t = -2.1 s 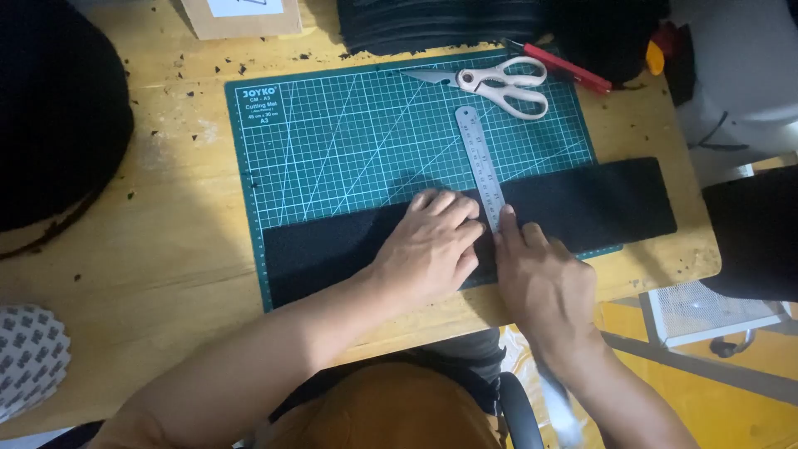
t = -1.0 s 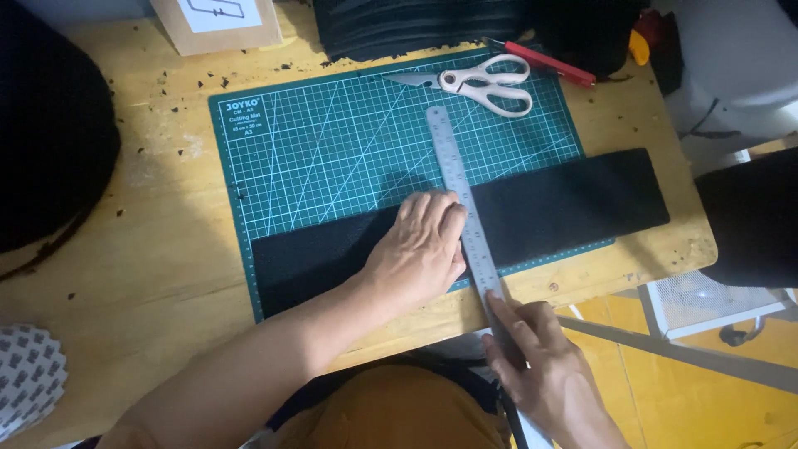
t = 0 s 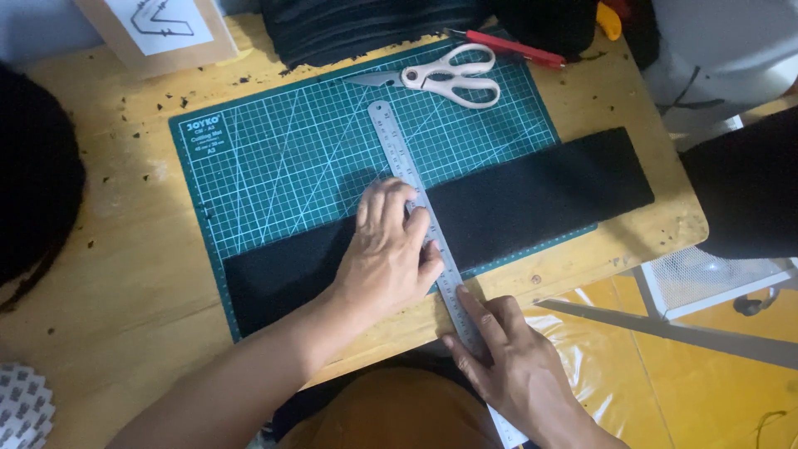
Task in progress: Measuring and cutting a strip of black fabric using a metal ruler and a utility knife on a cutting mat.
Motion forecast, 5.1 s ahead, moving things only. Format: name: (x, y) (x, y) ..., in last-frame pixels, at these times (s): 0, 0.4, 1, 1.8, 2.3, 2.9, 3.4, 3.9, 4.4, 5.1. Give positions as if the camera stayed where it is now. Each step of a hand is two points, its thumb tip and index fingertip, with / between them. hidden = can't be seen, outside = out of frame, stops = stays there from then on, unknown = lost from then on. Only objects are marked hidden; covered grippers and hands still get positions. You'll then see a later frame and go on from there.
left hand: (432, 243)/(418, 222) (435, 242)/(416, 205) (434, 244)/(417, 203) (434, 244)/(418, 203) (434, 243)/(419, 200) (433, 243)/(421, 199) (433, 243)/(419, 202) (434, 245)/(417, 201) (434, 244)/(418, 197) (446, 258)/(419, 193)
right hand: (449, 347)/(463, 290) (449, 345)/(470, 287) (453, 353)/(473, 296) (453, 353)/(471, 300) (455, 351)/(472, 299) (454, 352)/(474, 299) (455, 351)/(475, 296) (453, 348)/(469, 298) (454, 331)/(455, 287) (454, 323)/(444, 289)

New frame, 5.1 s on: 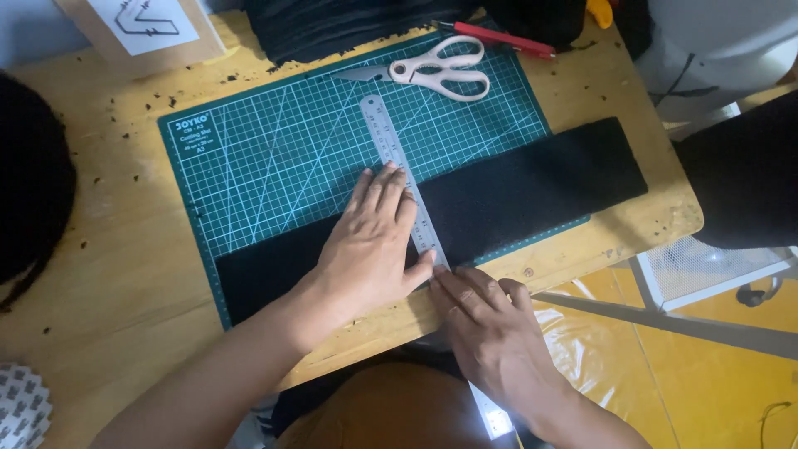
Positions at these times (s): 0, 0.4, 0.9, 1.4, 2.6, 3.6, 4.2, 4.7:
red utility knife: (501, 39) (501, 39) (501, 39) (501, 39) (506, 32) (451, 228) (443, 225) (439, 218)
left hand: (437, 252)/(409, 188) (439, 262)/(410, 191) (441, 272)/(409, 198) (447, 287)/(413, 196) (446, 285)/(413, 195) (445, 290)/(419, 187) (447, 282)/(419, 191) (447, 278)/(423, 190)
right hand: (445, 317)/(433, 284) (448, 319)/(433, 282) (456, 321)/(437, 284) (456, 308)/(453, 279) (518, 47)/(525, 23) (448, 271)/(457, 220) (438, 263)/(449, 210) (433, 264)/(438, 212)

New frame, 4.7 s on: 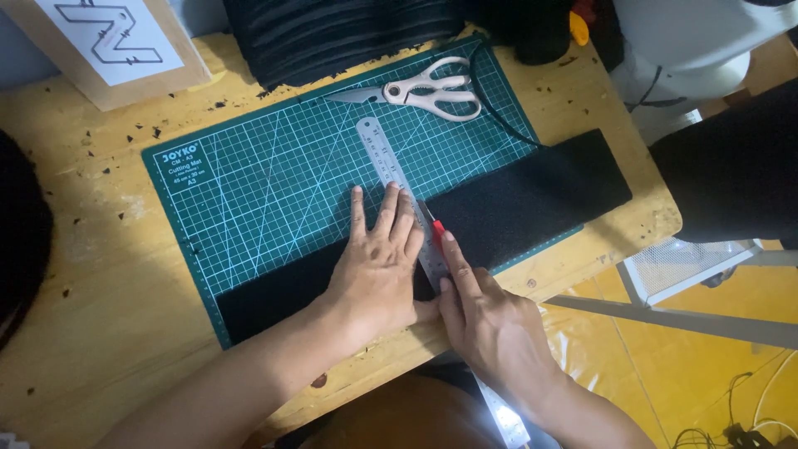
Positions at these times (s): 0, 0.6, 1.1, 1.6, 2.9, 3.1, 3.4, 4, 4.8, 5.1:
red utility knife: (441, 237) (439, 232) (440, 233) (440, 234) (458, 270) (460, 274) (464, 286) (476, 313) (465, 267) (446, 245)
left hand: (454, 296)/(422, 209) (416, 281)/(425, 222) (401, 286)/(419, 223) (432, 283)/(421, 214) (460, 306)/(416, 213) (454, 303)/(415, 214) (457, 307)/(416, 208) (451, 303)/(411, 212) (459, 300)/(416, 209) (451, 292)/(416, 212)
right hand: (443, 286)/(446, 235) (444, 282)/(444, 233) (443, 288)/(443, 238) (444, 291)/(443, 241) (459, 325)/(464, 276) (464, 331)/(465, 282) (469, 350)/(472, 299) (478, 372)/(483, 326) (464, 312)/(477, 260) (446, 287)/(447, 235)

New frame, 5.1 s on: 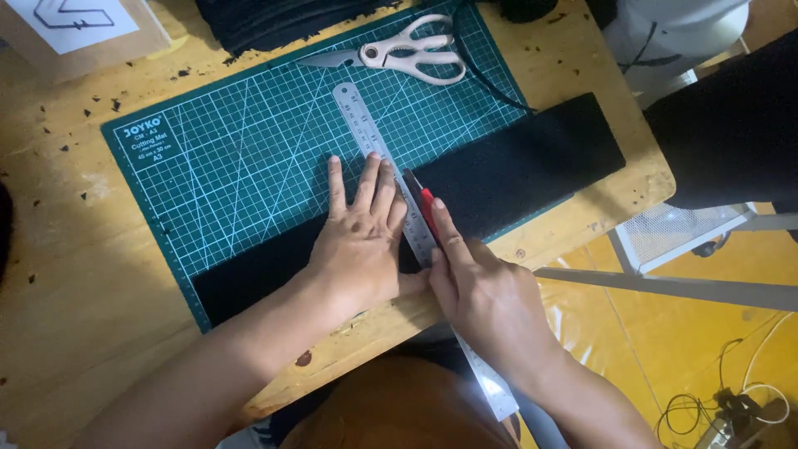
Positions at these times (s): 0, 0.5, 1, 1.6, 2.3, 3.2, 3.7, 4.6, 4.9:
red utility knife: (431, 213) (425, 206) (429, 214) (442, 240) (459, 277) (468, 297) (517, 290) (478, 89) (478, 89)
black fabric strip: (282, 261) (282, 261) (282, 261) (282, 261) (282, 261) (282, 261) (282, 261) (282, 261) (311, 257)
left hand: (440, 264)/(402, 183) (407, 245)/(407, 185) (402, 253)/(402, 185) (447, 276)/(400, 185) (440, 278)/(397, 184) (440, 277)/(396, 186) (441, 277)/(396, 187) (427, 293)/(388, 198) (367, 318)/(344, 242)
right hand: (432, 257)/(433, 202) (430, 258)/(429, 205) (434, 273)/(434, 220) (449, 300)/(450, 248) (465, 340)/(468, 288) (470, 355)/(473, 309) (532, 351)/(545, 293) (460, 214)/(454, 147) (482, 247)/(474, 186)

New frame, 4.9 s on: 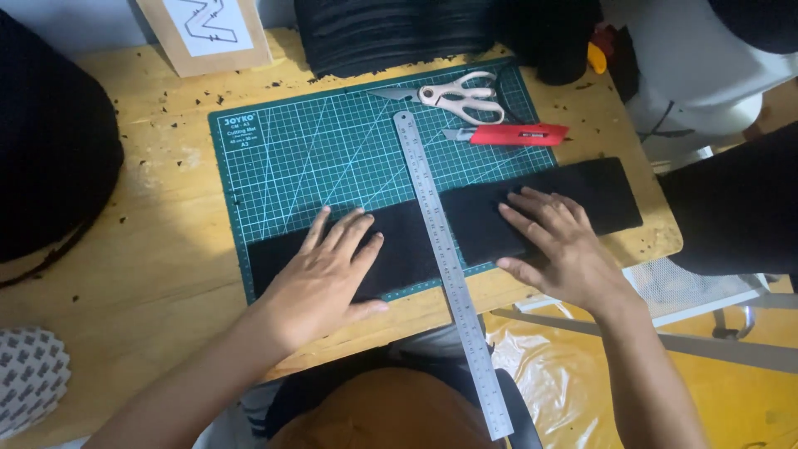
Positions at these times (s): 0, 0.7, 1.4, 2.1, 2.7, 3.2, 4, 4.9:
metal ruler: (453, 274) (453, 274) (467, 258) (432, 236) stops
black fabric strip: (343, 253) (346, 256) (328, 230) (348, 206) (328, 216) (307, 228) (308, 219) (315, 216)
black fabric strip: (544, 210) (559, 178) stops
left hand: (386, 309)/(378, 240) (378, 301)/(381, 234) (353, 282)/(360, 207) (264, 200)/(262, 159) (243, 163)/(225, 124) (227, 135)/(225, 127) (269, 193)/(259, 152) (272, 189)/(264, 146)
right hand: (498, 266)/(498, 212) (464, 264)/(471, 212) (418, 228)/(427, 148) (405, 171)/(408, 164) (385, 264)/(356, 230) (344, 314)/(318, 276) (279, 297)/(253, 256) (380, 301)/(375, 256)

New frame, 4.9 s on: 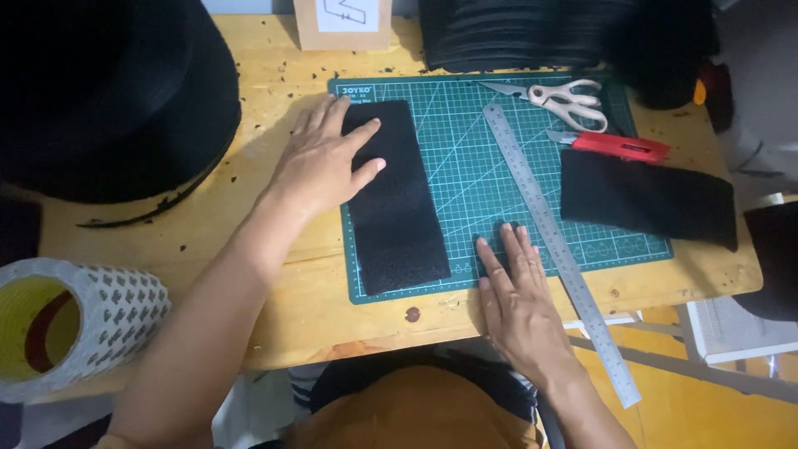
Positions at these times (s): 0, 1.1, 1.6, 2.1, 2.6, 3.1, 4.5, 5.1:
left hand: (383, 162)/(378, 120) (373, 150)/(365, 125) (355, 142)/(362, 133) (361, 155)/(357, 129) (355, 172)/(356, 128) (361, 190)/(357, 129) (370, 193)/(360, 123) (369, 193)/(357, 119)
right hand: (481, 285)/(479, 241) (382, 279)/(365, 250) (383, 286)/(362, 263) (381, 287)/(362, 262) (377, 296)/(359, 274) stops

